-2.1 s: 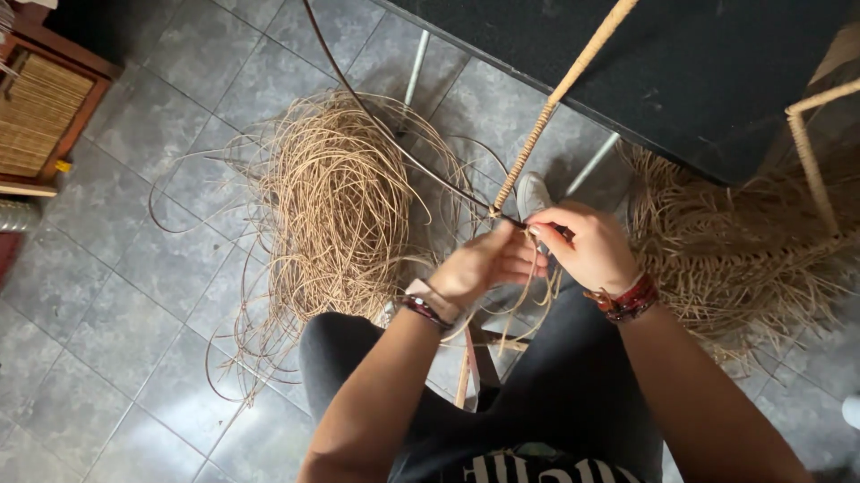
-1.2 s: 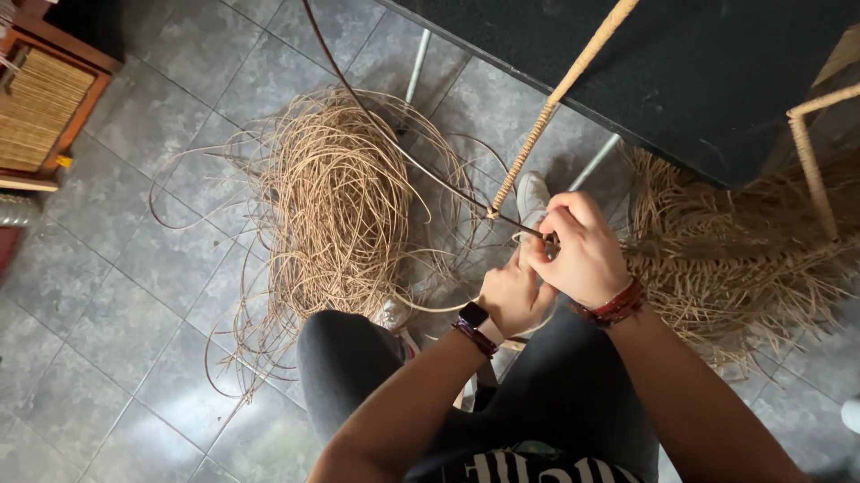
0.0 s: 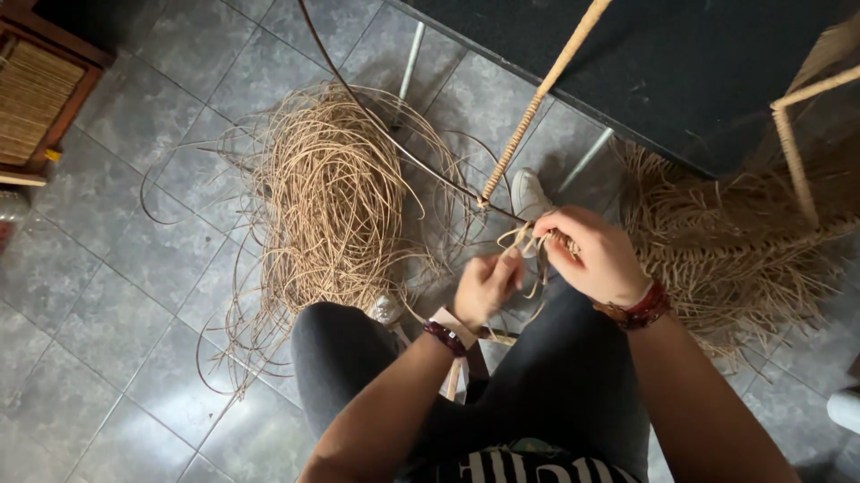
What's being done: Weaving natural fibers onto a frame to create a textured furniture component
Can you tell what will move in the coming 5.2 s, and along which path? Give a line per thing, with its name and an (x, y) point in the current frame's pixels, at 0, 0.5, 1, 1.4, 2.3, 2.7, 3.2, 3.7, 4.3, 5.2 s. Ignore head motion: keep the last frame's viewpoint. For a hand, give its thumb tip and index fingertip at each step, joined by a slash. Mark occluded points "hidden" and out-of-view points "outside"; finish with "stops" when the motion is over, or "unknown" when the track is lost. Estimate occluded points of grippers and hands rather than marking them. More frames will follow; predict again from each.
tan fiber strand: (517, 244) (522, 257) (538, 262) (535, 273) (667, 339) (781, 430) (786, 423) (587, 308) hidden hidden
left hand: (516, 248)/(522, 288) (546, 270)/(527, 222) (549, 289)/(540, 299) (549, 300)/(549, 332) (699, 411)/(690, 364) (713, 433)/(702, 407) (702, 393)/(684, 378) (758, 415)/(782, 414) (386, 285)/(395, 278) (318, 295)/(328, 293)
right hand: (547, 237)/(537, 234) (531, 238)/(533, 222) (577, 249)/(573, 244) (567, 336)/(544, 329) (823, 418)/(826, 415) outside outside (664, 381)/(663, 364) (415, 284)/(413, 276) (371, 248)/(362, 257)

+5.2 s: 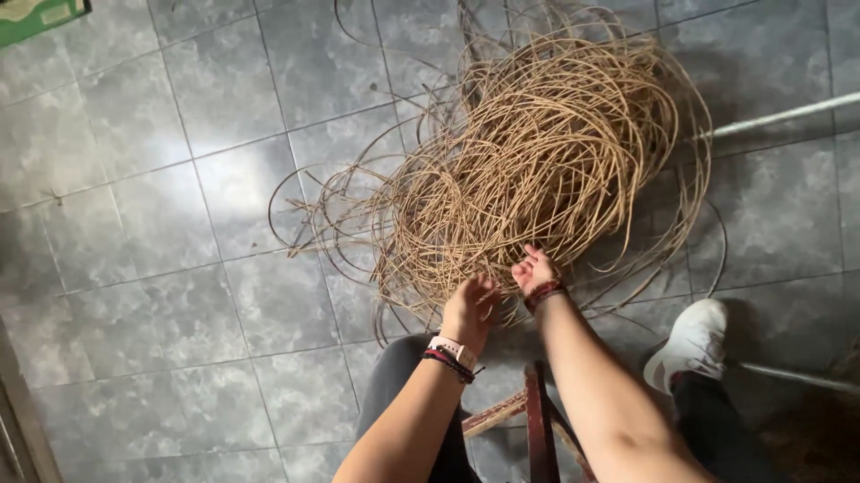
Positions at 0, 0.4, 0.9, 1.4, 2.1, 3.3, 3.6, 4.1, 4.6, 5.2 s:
tan fiber strand: hidden (550, 370) outside outside outside outside outside outside outside outside
left hand: (479, 277)/(487, 280) (540, 300)/(555, 313) outside outside outside outside outside outside outside outside
right hand: (539, 246)/(523, 248) (558, 395)/(553, 418) outside outside outside outside outside outside outside outside

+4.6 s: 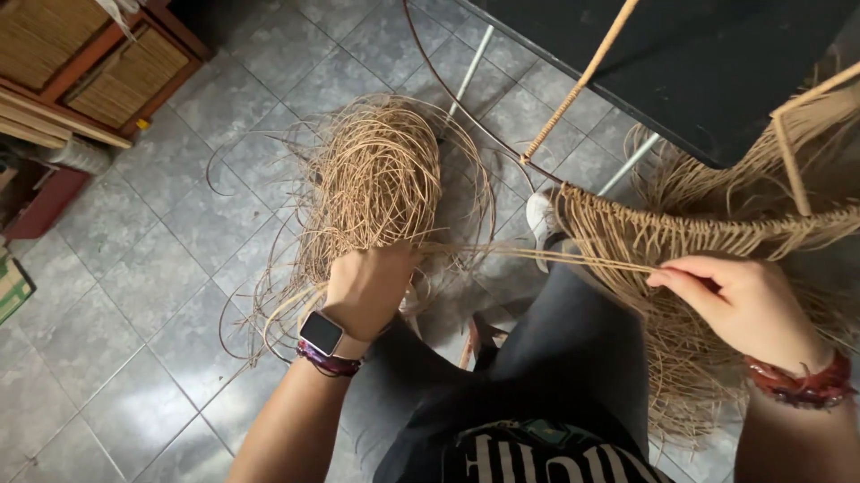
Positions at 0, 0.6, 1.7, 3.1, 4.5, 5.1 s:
tan fiber strand: (524, 252) (511, 270) (521, 264) (490, 202) (537, 189) (537, 223)
left hand: (411, 269)/(423, 263) (472, 282)/(469, 265) (495, 263)/(481, 278) (539, 217)/(532, 217) (516, 244)/(511, 257) (512, 323)/(502, 327)
right hand: (658, 281)/(645, 276) (574, 280)/(569, 282) (556, 270)/(555, 268) (540, 208)/(558, 178) (541, 223)/(543, 220) (543, 219)/(542, 219)

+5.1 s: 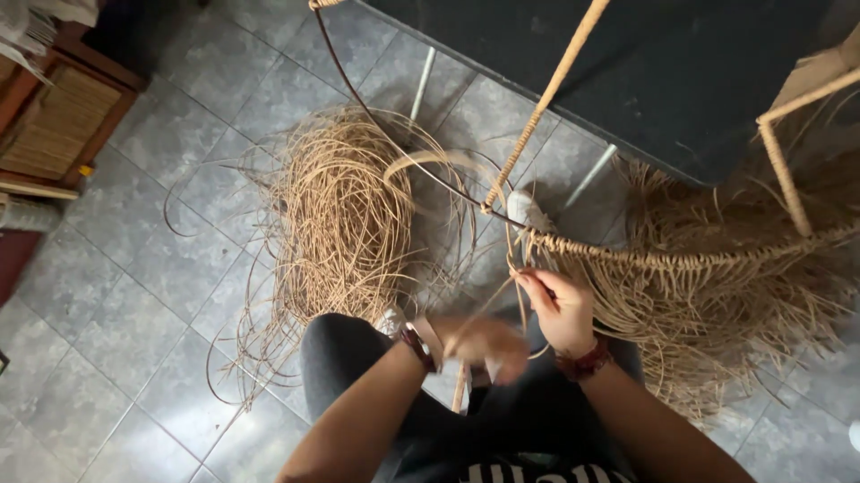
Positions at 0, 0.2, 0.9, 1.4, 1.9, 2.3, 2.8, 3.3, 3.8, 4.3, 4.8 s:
tan fiber strand: (512, 268) (510, 274) (502, 273) (507, 268) (509, 264) (516, 261) (488, 228) (485, 128) (473, 122) (503, 270) (501, 283)
left hand: (499, 378)/(490, 382) (524, 365)/(522, 376) (522, 311)/(523, 321) (510, 322)/(511, 316) (514, 294)/(510, 305) (520, 296)/(512, 259) (496, 237)/(520, 258) (481, 145)/(480, 180) (473, 142)/(478, 174) (470, 278)/(489, 310) (475, 286)/(488, 294)
right hand: (518, 271)/(516, 270) (517, 272)/(512, 271) (517, 268)/(512, 268) (516, 266)/(511, 265) (520, 269)/(515, 268) (520, 281)/(509, 281) (533, 271)/(516, 275) (526, 289)/(510, 290) (524, 301)/(510, 301) (502, 333)/(510, 337) (524, 234)/(529, 228)

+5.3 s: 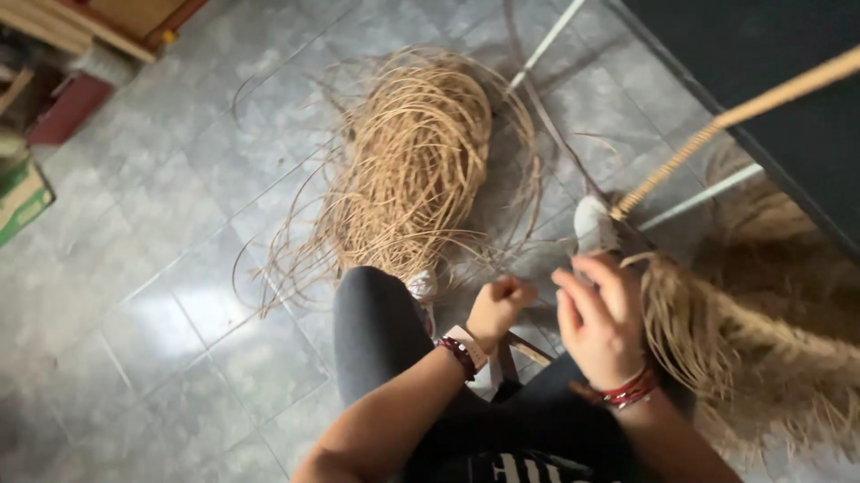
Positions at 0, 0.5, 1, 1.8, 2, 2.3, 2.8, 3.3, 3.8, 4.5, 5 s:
tan fiber strand: hidden hidden hidden (440, 240) (445, 271) (445, 268) (464, 313) (474, 270) (476, 305) (464, 292) (446, 272)
left hand: (533, 289)/(529, 296) (386, 204)/(396, 199) (391, 211)/(403, 209) (372, 186)/(383, 188) (378, 231)/(395, 234) (427, 309)/(438, 318) (313, 245)/(338, 236) (403, 266)/(436, 246) (475, 339)/(482, 359) (460, 312)/(478, 320) (395, 218)/(419, 235)
right hand: (565, 284)/(558, 270) (446, 207)/(446, 206) (436, 198)/(440, 193) (480, 264)/(472, 261) (486, 276)/(480, 290) (478, 256)/(472, 270) (534, 303)/(519, 316) (498, 292)/(496, 315) (475, 240)/(474, 256) (501, 246)/(494, 270) (531, 293)/(515, 321)

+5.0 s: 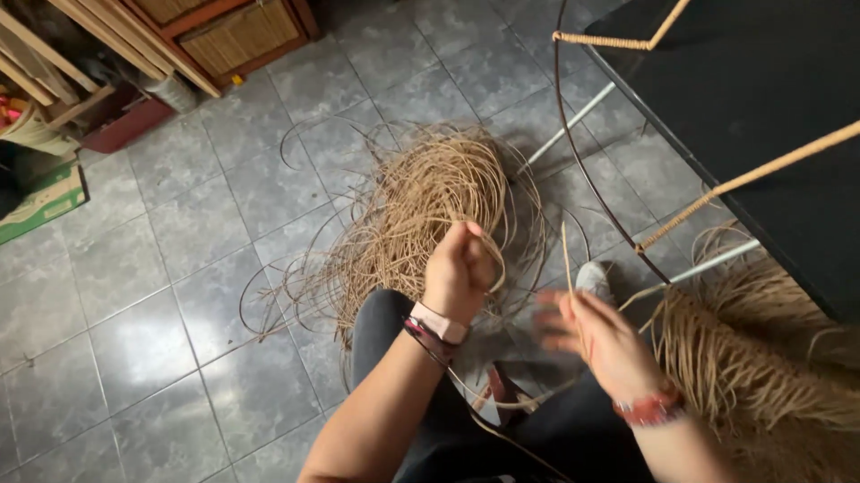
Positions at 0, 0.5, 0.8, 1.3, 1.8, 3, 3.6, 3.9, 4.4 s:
tan fiber strand: (500, 275) (543, 304) (597, 318) (584, 338) (586, 350) (662, 412) (656, 396) (620, 396) (603, 387)
left hand: (462, 226)/(481, 241) (527, 280)/(546, 274) (577, 370)/(572, 388) (560, 252)/(597, 269) (586, 317)/(627, 315) (665, 401)/(639, 374) (576, 377)/(560, 380) (614, 427)/(622, 362) (609, 400)/(596, 344)
right hand: (572, 300)/(556, 323) (571, 310)/(562, 334) (611, 274)/(590, 285) (609, 364)/(594, 362) (611, 378)/(591, 380) (711, 442)/(693, 422) (721, 439)/(702, 420) (666, 420)/(657, 411) (650, 408)/(636, 404)

